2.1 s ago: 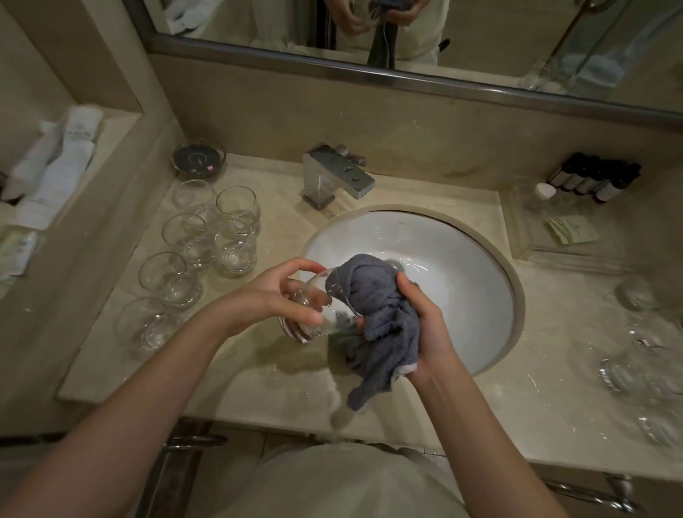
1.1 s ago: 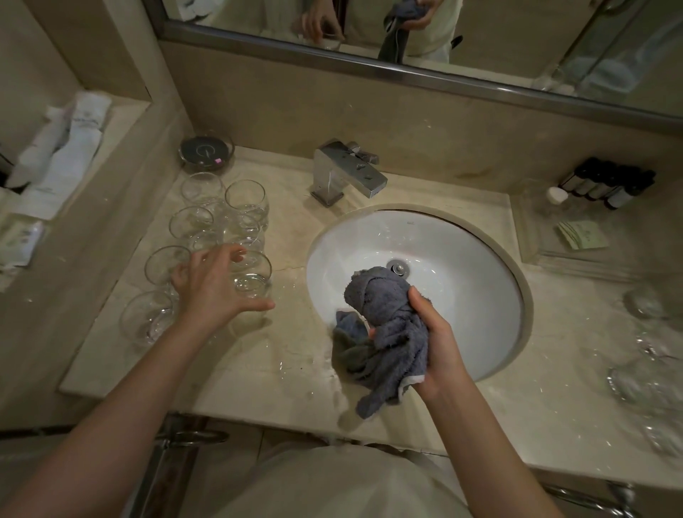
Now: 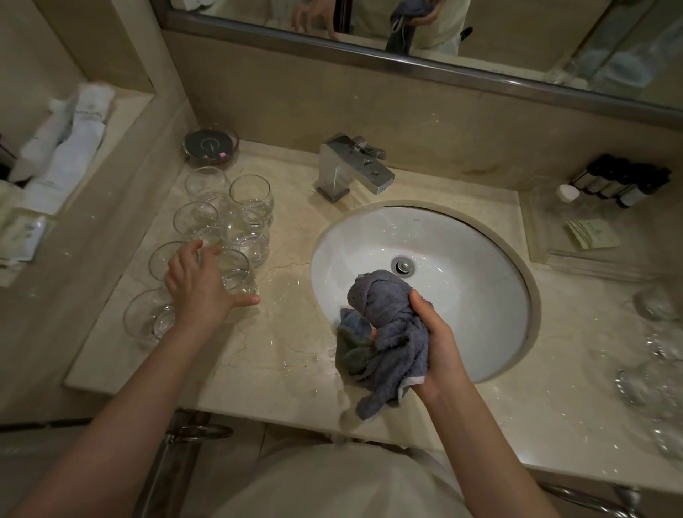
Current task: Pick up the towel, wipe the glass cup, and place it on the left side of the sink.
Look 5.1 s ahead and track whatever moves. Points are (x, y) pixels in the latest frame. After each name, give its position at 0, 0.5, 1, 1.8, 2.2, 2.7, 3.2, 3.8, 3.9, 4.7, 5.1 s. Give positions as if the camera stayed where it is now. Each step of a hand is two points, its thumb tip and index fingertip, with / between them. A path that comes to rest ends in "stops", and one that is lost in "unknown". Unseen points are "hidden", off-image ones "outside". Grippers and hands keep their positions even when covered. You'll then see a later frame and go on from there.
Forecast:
blue-gray towel: (384, 340) (399, 348) (534, 402) (679, 477) outside (673, 469) (605, 391) (534, 348) (528, 348) (490, 349) (485, 357)
clear glass cup: (647, 386) (647, 386) (647, 386) (647, 386) (645, 380) (620, 361) (525, 322) (447, 314) (441, 314) (434, 299) (452, 302)
left hand: (260, 299)/(213, 248) (302, 254)/(281, 221) (484, 306)/(479, 287) (656, 396)/(654, 355) (659, 412)/(666, 361) (646, 398)/(641, 347) (562, 347)/(540, 301) (467, 329)/(451, 299) (460, 326)/(449, 299) (467, 298)/(431, 268) (486, 304)/(468, 270)
right hand: (402, 289)/(370, 295) (429, 302)/(400, 310) (592, 376)/(559, 370) outside/(672, 428) outside outside/(671, 427) (652, 355)/(597, 343) (542, 316)/(527, 306) (542, 316)/(520, 307) (475, 327)/(470, 309) (475, 342)/(452, 307)

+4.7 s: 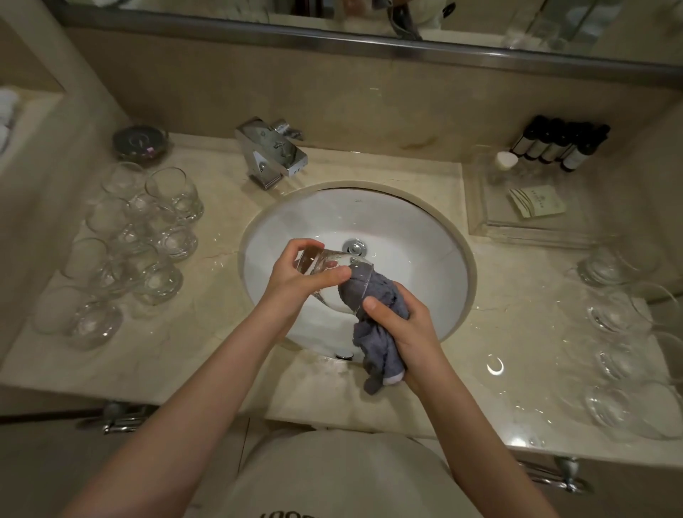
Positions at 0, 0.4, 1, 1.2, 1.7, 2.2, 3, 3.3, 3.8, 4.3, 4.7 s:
blue-gray towel: (376, 324) (362, 332) (362, 328) (366, 332) (362, 334) (366, 340) (349, 358) (337, 353) (322, 356) (296, 353) (263, 358)
clear glass cup: (333, 278) (350, 279) (353, 283) (350, 284) (346, 292) (335, 306) (329, 311) (313, 317) (297, 318) (280, 311) (249, 315)
left hand: (347, 274)/(328, 246) (371, 278)/(359, 245) (363, 240)/(355, 272) (362, 259)/(346, 271) (365, 271)/(352, 282) (345, 291)/(349, 296) (339, 306)/(337, 291) (328, 290)/(321, 304) (305, 292)/(310, 301) (282, 298)/(287, 290) (252, 316)/(257, 291)
right hand: (356, 302)/(362, 285) (341, 317)/(339, 285) (346, 305)/(345, 294) (359, 284)/(340, 292) (353, 304)/(342, 296) (348, 333)/(334, 299) (345, 344)/(323, 313) (316, 339)/(305, 307) (300, 325)/(297, 308) (277, 308)/(279, 316) (240, 317)/(235, 313)

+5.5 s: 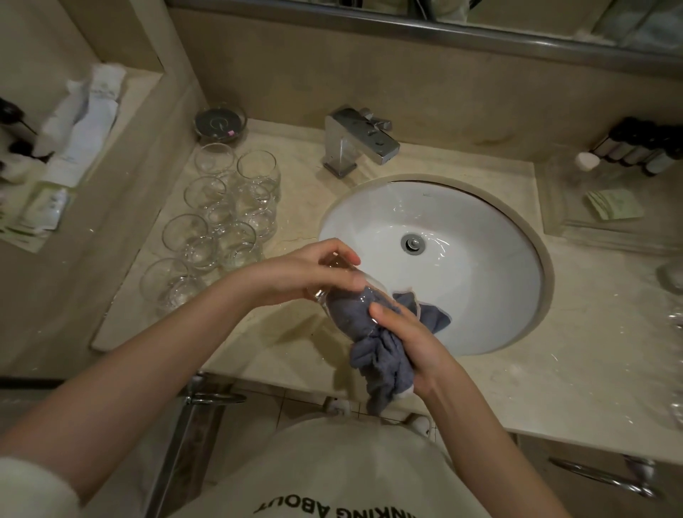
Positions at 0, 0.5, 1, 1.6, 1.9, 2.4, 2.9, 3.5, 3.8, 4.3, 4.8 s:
blue-gray towel: (377, 344) (376, 349) (366, 353) (354, 350) (355, 346) (368, 324) (365, 334) (367, 338) (362, 339) (367, 340) (371, 340)
clear glass cup: (350, 297) (346, 302) (336, 309) (313, 324) (309, 328) (240, 300) (217, 306) (225, 300) (227, 296) (231, 293) (232, 292)
left hand: (369, 284)/(364, 271) (354, 314)/(353, 280) (346, 285)/(340, 292) (323, 311)/(331, 317) (321, 333)/(324, 329) (234, 317)/(248, 263) (245, 328)/(206, 271) (254, 317)/(206, 275) (257, 311)/(206, 273) (260, 308)/(211, 274) (263, 304)/(210, 272)
right hand: (356, 311)/(350, 302) (377, 304)/(344, 306) (360, 316)/(340, 313) (339, 329)/(319, 326) (334, 319)/(314, 323) (363, 294)/(346, 310) (353, 303)/(338, 317) (358, 300)/(340, 315) (345, 306)/(336, 321) (360, 301)/(344, 316) (355, 299)/(346, 317)

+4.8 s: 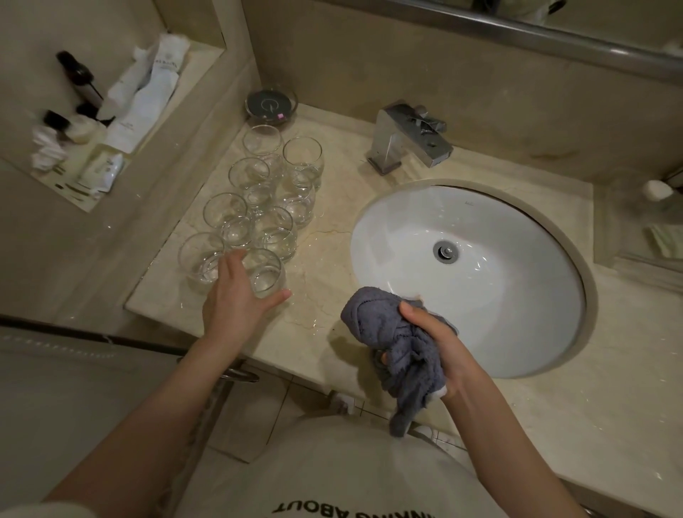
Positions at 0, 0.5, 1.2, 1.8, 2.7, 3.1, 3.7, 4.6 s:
blue-gray towel: (397, 348) (409, 350) (557, 413) outside outside outside (657, 411) (564, 352)
clear glass cup: hidden hidden outside outside outside outside (622, 318) (550, 320)
left hand: (291, 292)/(244, 253) (290, 295)/(245, 249) (530, 308)/(530, 282) outside outside outside (646, 355)/(634, 295) (589, 329)/(532, 295)
right hand: (387, 305)/(374, 320) (412, 310)/(407, 324) (610, 375)/(567, 369) outside outside outside outside/(674, 368) (598, 316)/(573, 305)

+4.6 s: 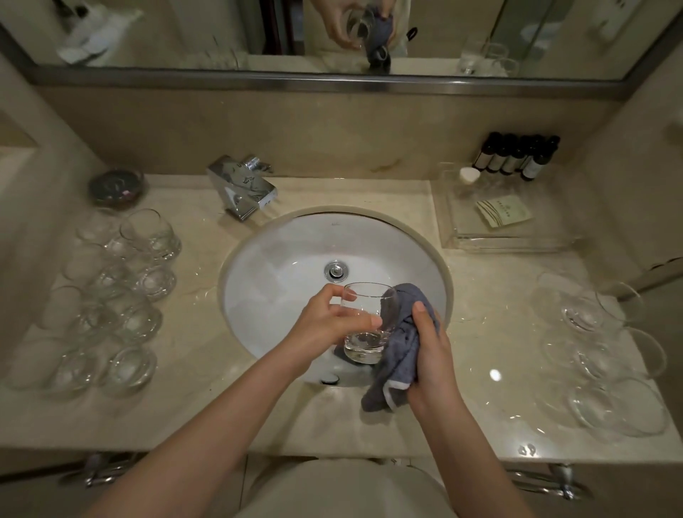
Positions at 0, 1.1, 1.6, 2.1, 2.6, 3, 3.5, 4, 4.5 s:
blue-gray towel: (400, 344) (388, 345) (384, 330) (377, 326) (382, 321) (384, 324) (378, 322) (351, 327) (346, 351)
clear glass cup: (368, 321) (356, 325) (348, 324) (341, 320) (345, 316) (348, 314) (336, 312) (318, 300) (320, 307)
left hand: (382, 323)/(360, 301) (354, 293)/(359, 299) (341, 288)/(355, 309) (338, 286)/(345, 302) (364, 303)/(339, 298) (352, 287)/(341, 300) (331, 291)/(345, 298) (311, 276)/(313, 267) (330, 295)/(329, 258)
right hand: (412, 303)/(402, 298) (398, 307)/(396, 297) (392, 293)/(391, 285) (387, 289)/(380, 283) (390, 287)/(389, 276) (397, 285)/(392, 282) (388, 282)/(386, 283) (339, 302)/(344, 281) (316, 337)/(304, 308)

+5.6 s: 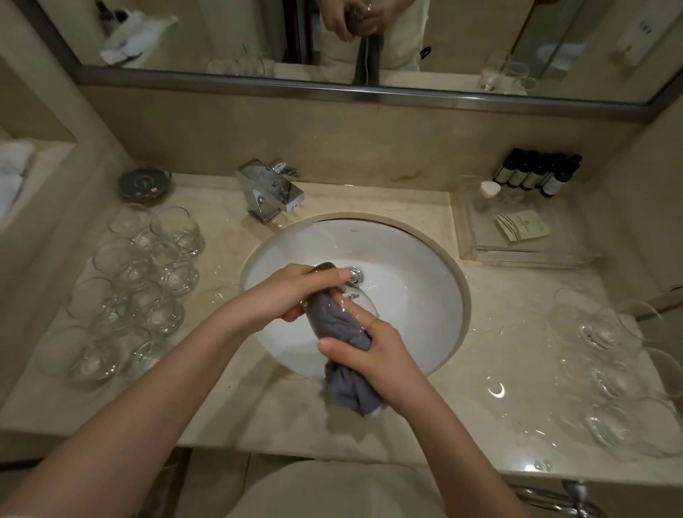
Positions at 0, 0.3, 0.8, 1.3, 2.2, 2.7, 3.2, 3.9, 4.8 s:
blue-gray towel: (346, 350) (334, 347) (298, 344) (263, 347) (256, 331) (250, 327) (244, 326) (242, 325) (245, 350)
clear glass cup: (339, 302) (326, 300) (296, 293) (267, 295) (261, 290) (239, 284) (233, 284) (249, 288) (239, 293)
left hand: (355, 275)/(338, 296) (332, 248)/(321, 283) (309, 267)/(298, 280) (281, 267)/(273, 276) (269, 244)/(263, 276) (247, 239)/(243, 272) (237, 239)/(239, 268) (260, 247)/(251, 279) (242, 269)/(251, 260)
right hand: (317, 343)/(323, 293) (304, 340)/(313, 278) (267, 334)/(282, 276) (227, 335)/(244, 287) (231, 330)/(241, 282) (226, 321)/(236, 269) (217, 324)/(228, 274) (229, 332)/(229, 278) (219, 331)/(224, 292)

